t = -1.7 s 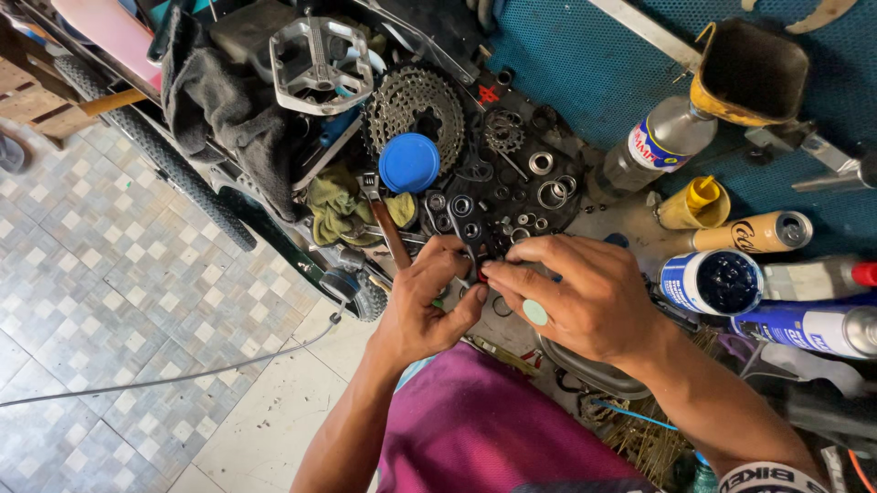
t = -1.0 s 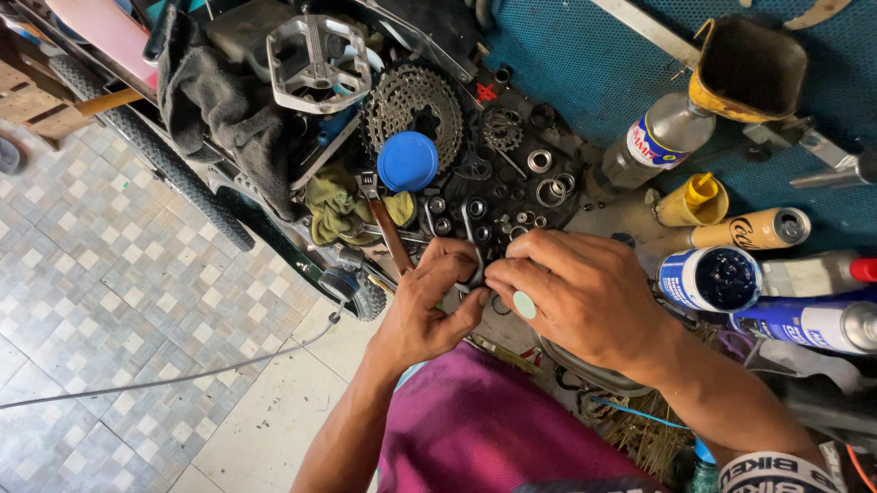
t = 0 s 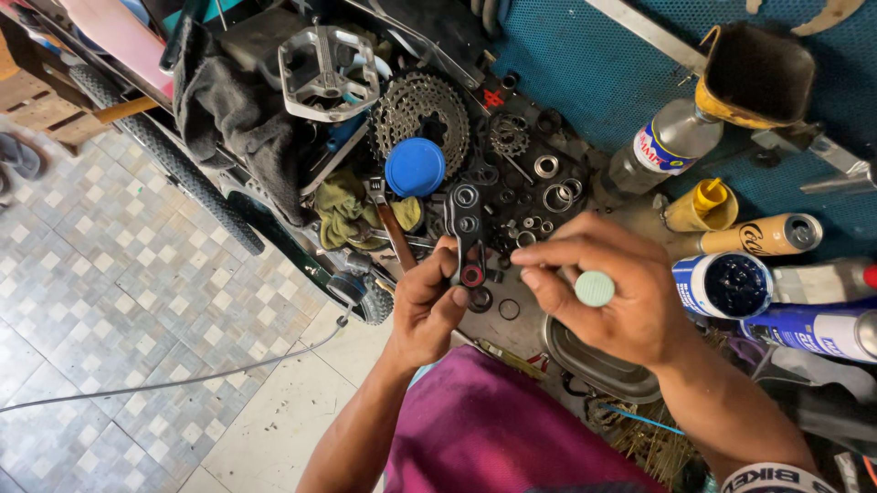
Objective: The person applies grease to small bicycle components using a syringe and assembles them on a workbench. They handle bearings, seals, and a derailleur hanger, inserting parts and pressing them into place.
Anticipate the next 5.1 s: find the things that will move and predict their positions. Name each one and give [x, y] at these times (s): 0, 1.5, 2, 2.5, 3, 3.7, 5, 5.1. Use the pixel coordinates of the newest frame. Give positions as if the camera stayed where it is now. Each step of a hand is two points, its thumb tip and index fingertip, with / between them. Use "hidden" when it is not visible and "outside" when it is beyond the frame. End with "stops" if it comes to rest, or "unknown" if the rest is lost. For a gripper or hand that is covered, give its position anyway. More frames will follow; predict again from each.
grease syringe with pale green plunger: [586, 285] [757, 232] [668, 246] [550, 229] [544, 252] [587, 221] [554, 241] [550, 242]
black linkage plate with bearings: [467, 236] [495, 245] [504, 250] [477, 237] [454, 230] [487, 238] [497, 246] [496, 248]
small red bearing seal: [473, 275] [489, 287] [497, 293] hidden hidden hidden hidden hidden
small red bearing seal: hidden [527, 255] [527, 255] [527, 255] [530, 251] [548, 217] [501, 251] [500, 253]
left hand: [466, 293]/[462, 294] [483, 304]/[468, 298] [498, 299]/[479, 299] [470, 273]/[473, 268] [465, 246]/[477, 235] [494, 249]/[493, 240] [496, 258]/[491, 264] [496, 260]/[488, 266]
right hand: [527, 277]/[522, 253] outside/[804, 198] outside/[690, 230] [532, 236]/[536, 226] [530, 260]/[533, 251] [548, 225]/[550, 218] [512, 253]/[503, 231] [507, 256]/[502, 239]

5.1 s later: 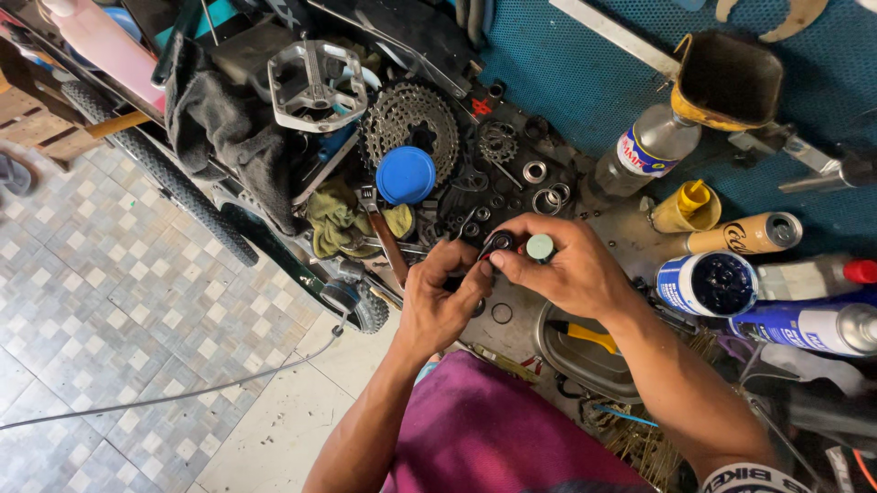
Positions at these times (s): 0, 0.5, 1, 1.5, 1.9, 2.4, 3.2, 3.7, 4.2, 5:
grease syringe with pale green plunger: [539, 248] [542, 241] [534, 236] [640, 238] [647, 222] [539, 247] [557, 239] [521, 283] [560, 241] [565, 243]
black linkage plate with bearings: [486, 255] [483, 257] [485, 253] [479, 249] [481, 254] [472, 251] [479, 250] [475, 255] [474, 262] [468, 259]
small red bearing seal: [486, 259] [484, 261] [486, 252] [489, 244] [491, 248] [473, 247] [482, 249] hidden hidden hidden
small red bearing seal: [530, 251] [530, 251] [530, 251] [530, 251] [530, 251] [526, 251] [519, 226] [482, 242] [484, 253] [477, 248]
left hand: [487, 266]/[480, 273] [488, 290]/[482, 280] [491, 276]/[478, 264] [483, 260]/[484, 262] [489, 264]/[486, 268] [479, 262]/[482, 240] [484, 261]/[484, 242] [477, 253]/[481, 252] [480, 256]/[479, 257] [473, 257]/[467, 250]
right hand: [497, 262]/[492, 246] [501, 251]/[490, 244] [496, 251]/[491, 237] [744, 198]/[646, 219] [592, 214]/[596, 211] [527, 261]/[539, 243] [527, 230]/[534, 220] [509, 265]/[492, 246] [516, 245]/[513, 218] [541, 231]/[548, 226]

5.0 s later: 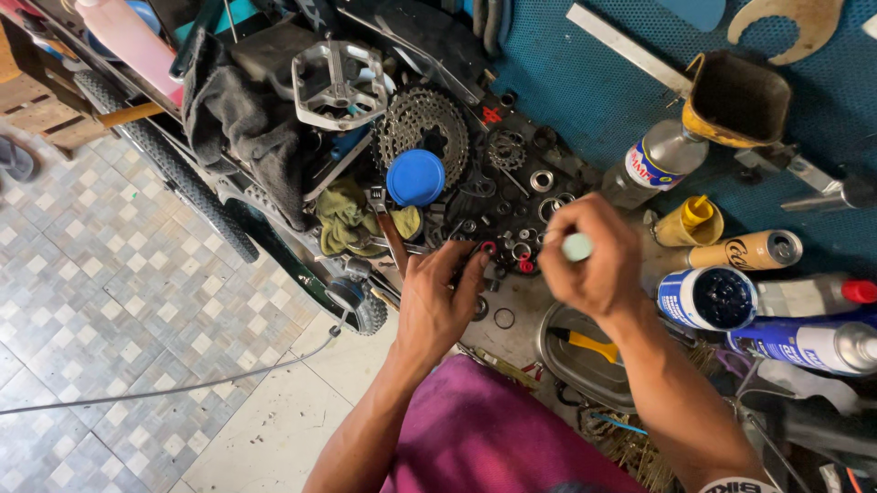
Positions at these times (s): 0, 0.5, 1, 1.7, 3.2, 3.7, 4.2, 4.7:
grease syringe with pale green plunger: [574, 246] [554, 252] [535, 259] [547, 238] [626, 216] [677, 235] [639, 249] [633, 246]
black linkage plate with bearings: [478, 259] [487, 262] [487, 266] [492, 251] [474, 237] [505, 240] [514, 257] [519, 264]
left hand: [483, 257]/[477, 250] [489, 262]/[488, 257] [492, 265]/[482, 275] [492, 264]/[493, 256] [475, 259]/[475, 226] [506, 284]/[500, 228] [514, 298]/[504, 244] [518, 304]/[513, 245]
right hand: [551, 234]/[559, 229] [514, 265]/[506, 247] [501, 263]/[503, 253] [511, 242]/[500, 235] [645, 178]/[604, 180] outside/[729, 206] [753, 247]/[648, 255] [741, 245]/[655, 257]

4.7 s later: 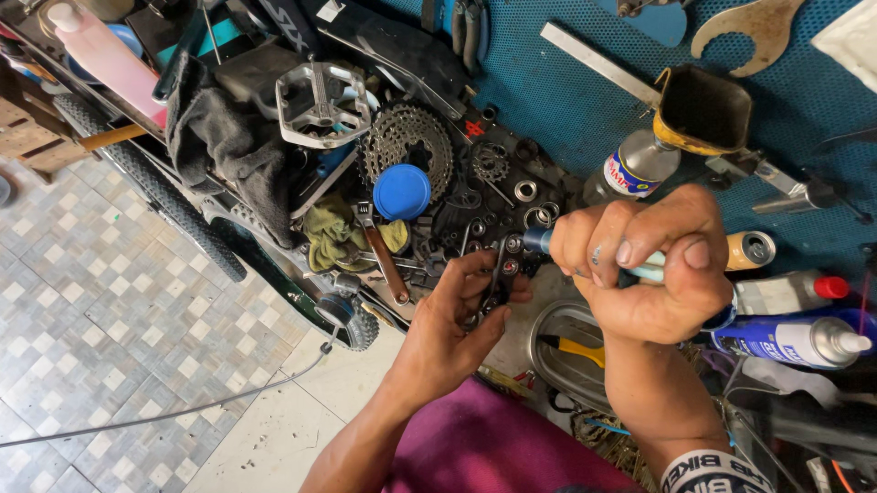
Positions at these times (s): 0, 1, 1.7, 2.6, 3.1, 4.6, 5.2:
grease syringe with pale green plunger: [610, 255] [610, 261] [574, 272] [585, 263] [615, 254] [551, 293] [558, 287]
black linkage plate with bearings: [503, 274] [494, 262] [497, 265] [503, 267] [493, 255] [500, 245] [499, 248]
left hand: [503, 314]/[497, 256] [498, 305]/[495, 249] [503, 303]/[495, 248] [506, 309]/[501, 250] [500, 304]/[491, 239] [502, 299]/[483, 220] [504, 299]/[482, 224]
right hand: [709, 252]/[631, 265] [717, 251]/[642, 261] [660, 270]/[606, 283] [664, 243]/[621, 261] [712, 244]/[641, 262] [630, 294]/[587, 305] [624, 290]/[578, 300]

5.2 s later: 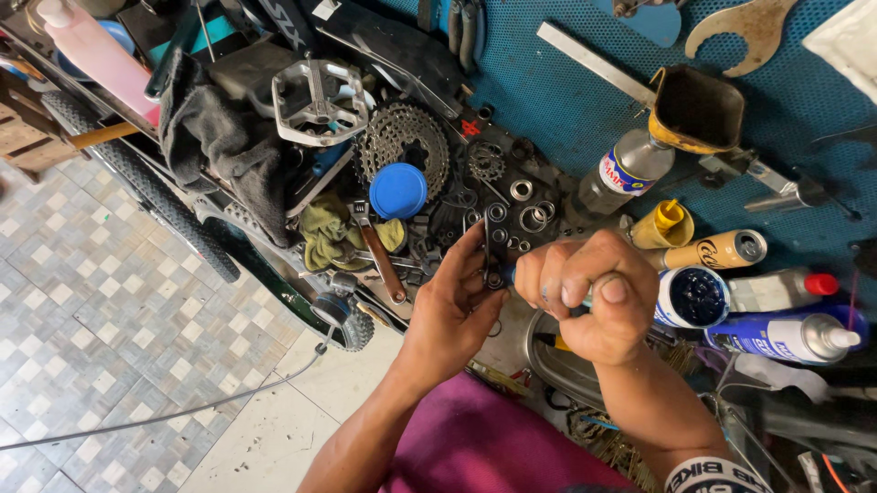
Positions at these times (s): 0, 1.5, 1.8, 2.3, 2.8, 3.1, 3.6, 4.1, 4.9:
grease syringe with pale green plunger: [555, 285] [611, 247] stops
black linkage plate with bearings: [496, 246] [470, 272] [471, 272] [473, 270] [474, 267] [473, 267] [475, 266] [476, 267] [496, 251]
small red bearing seal: hidden [513, 272] [511, 269] [509, 243] [483, 250] [482, 252] [482, 253] [493, 247] [511, 238]
left hand: [501, 297]/[479, 222] [465, 270]/[463, 261] [471, 270]/[469, 260] [466, 263]/[469, 257] [479, 260]/[475, 259] [480, 261]/[474, 258] [480, 261]/[475, 259] [480, 260]/[474, 260] [502, 268]/[495, 256]
right hand: [622, 287]/[576, 298] [517, 271]/[516, 266] [515, 271]/[514, 263] [515, 247]/[516, 247] [492, 256]/[505, 251] [491, 259]/[493, 248] [490, 259]/[495, 257] [492, 258]/[492, 260] [521, 220]/[520, 212]

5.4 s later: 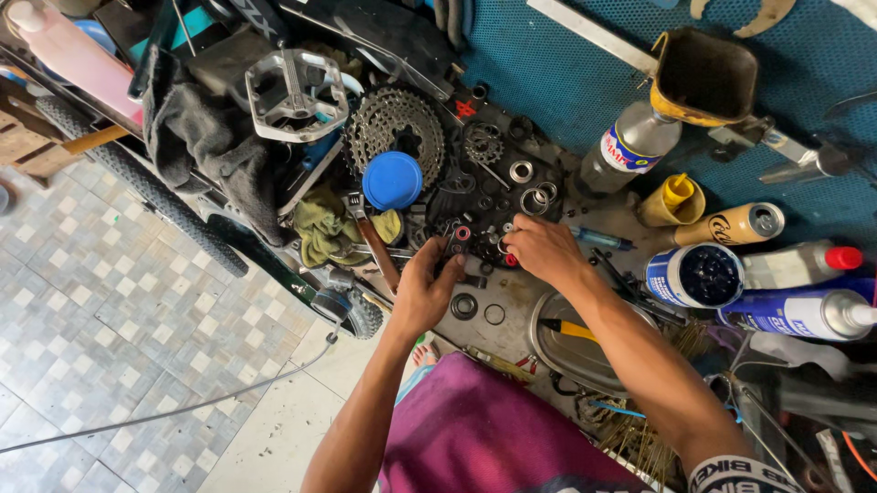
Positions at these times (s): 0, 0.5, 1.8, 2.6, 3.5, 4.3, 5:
black linkage plate with bearings: [455, 248] [451, 251] [451, 255] [455, 252] [455, 253] [458, 254] [471, 259]
small red bearing seal: [462, 233] [458, 237] [459, 240] [464, 236] [463, 238] [468, 243] [490, 245]
small red bearing seal: [511, 257] [511, 257] [508, 243] [476, 236] hidden hidden hidden
left hand: [461, 258]/[460, 252] [458, 265]/[456, 257] [458, 267]/[457, 258] [459, 269]/[452, 248] [462, 267]/[451, 254] [463, 265]/[459, 269] [474, 284]/[475, 256]
right hand: [509, 246]/[507, 243] [508, 244]/[503, 232] [518, 245]/[513, 241] [485, 241]/[488, 234] [463, 256]/[467, 254] [479, 252]/[478, 258] [474, 265]/[473, 239]

